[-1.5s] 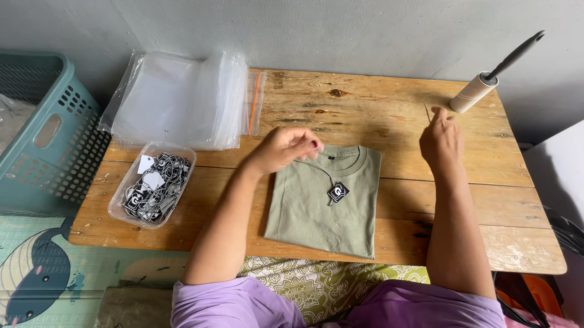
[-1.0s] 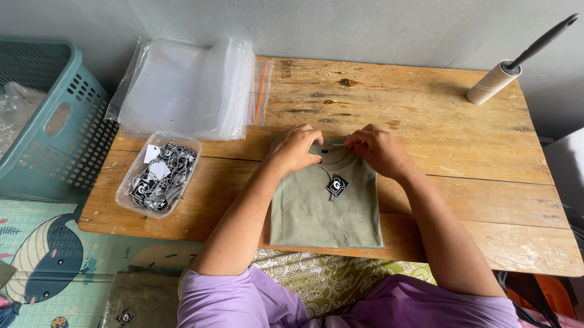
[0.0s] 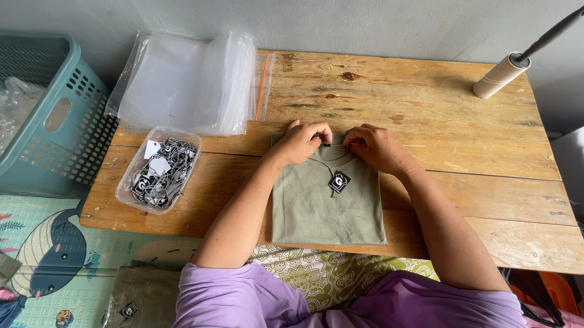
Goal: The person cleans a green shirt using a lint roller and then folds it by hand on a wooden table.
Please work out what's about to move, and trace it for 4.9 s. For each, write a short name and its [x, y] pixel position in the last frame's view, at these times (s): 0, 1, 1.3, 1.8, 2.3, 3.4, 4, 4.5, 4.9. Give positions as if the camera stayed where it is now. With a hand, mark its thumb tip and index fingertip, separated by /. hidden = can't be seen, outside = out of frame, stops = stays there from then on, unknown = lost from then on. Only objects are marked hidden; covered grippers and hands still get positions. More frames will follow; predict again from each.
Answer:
thin wooden stick: [374, 146] [371, 146] [372, 145] [373, 146] [372, 146] [368, 150] [369, 147] [374, 163] [391, 159]
black hang tag with logo: [339, 181] [339, 181] [339, 181] [339, 181] [339, 181] [339, 181] [339, 181] [338, 182] [363, 173]
right hand: [352, 148]/[347, 143] [350, 146]/[347, 142] [351, 146]/[348, 141] [351, 147]/[348, 142] [350, 147]/[347, 142] [340, 149]/[336, 139] [343, 147]/[339, 140] [340, 189]/[342, 170] [359, 175]/[356, 155]

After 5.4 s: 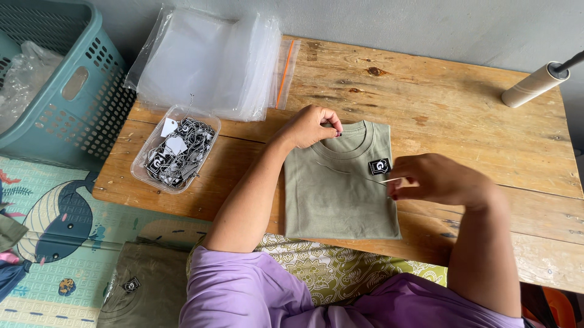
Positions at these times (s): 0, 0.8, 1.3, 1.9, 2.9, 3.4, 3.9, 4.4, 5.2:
thin wooden stick: [422, 174] [393, 136] [388, 144] stops
dark tag string: [365, 179] [379, 192] stops
right hand: [389, 200]/[389, 195] [369, 140]/[370, 133] [360, 140]/[362, 137] [356, 140]/[359, 136] [354, 141]/[355, 135] [355, 140]/[360, 138] [355, 140]/[358, 139] [347, 141]/[351, 132] [362, 141]/[365, 143]

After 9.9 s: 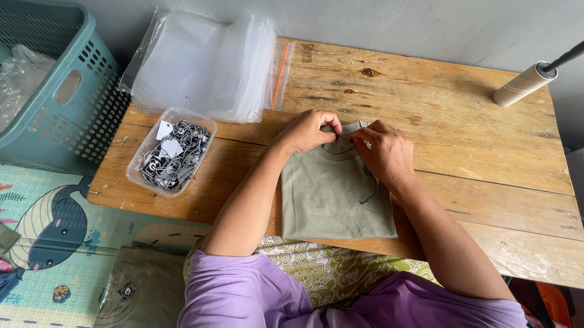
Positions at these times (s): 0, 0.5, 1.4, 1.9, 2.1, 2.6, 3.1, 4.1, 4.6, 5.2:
left hand: [333, 140]/[339, 135] [331, 137]/[335, 130] [329, 140]/[330, 138] [327, 137]/[327, 135] [328, 137]/[328, 135] [329, 137]/[328, 135] [333, 132]/[334, 132] [331, 134]/[342, 131] [331, 139]/[336, 131] [330, 136]/[334, 132]
right hand: [355, 141]/[356, 140] [349, 141]/[350, 137] [346, 141]/[348, 136] [355, 136]/[348, 130] [353, 137]/[347, 133] [354, 140]/[347, 137] [345, 140]/[338, 135] [360, 145]/[355, 139] stops

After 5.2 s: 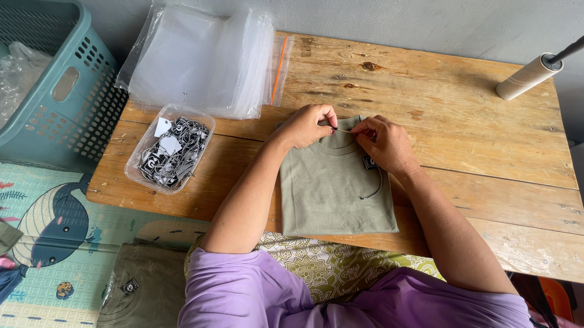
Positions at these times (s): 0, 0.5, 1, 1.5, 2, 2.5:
right hand: [360, 138]/[356, 131] [360, 137]/[357, 131] [360, 138]/[355, 131] [358, 138]/[352, 132] [345, 137]/[344, 131] [344, 137]/[347, 131]

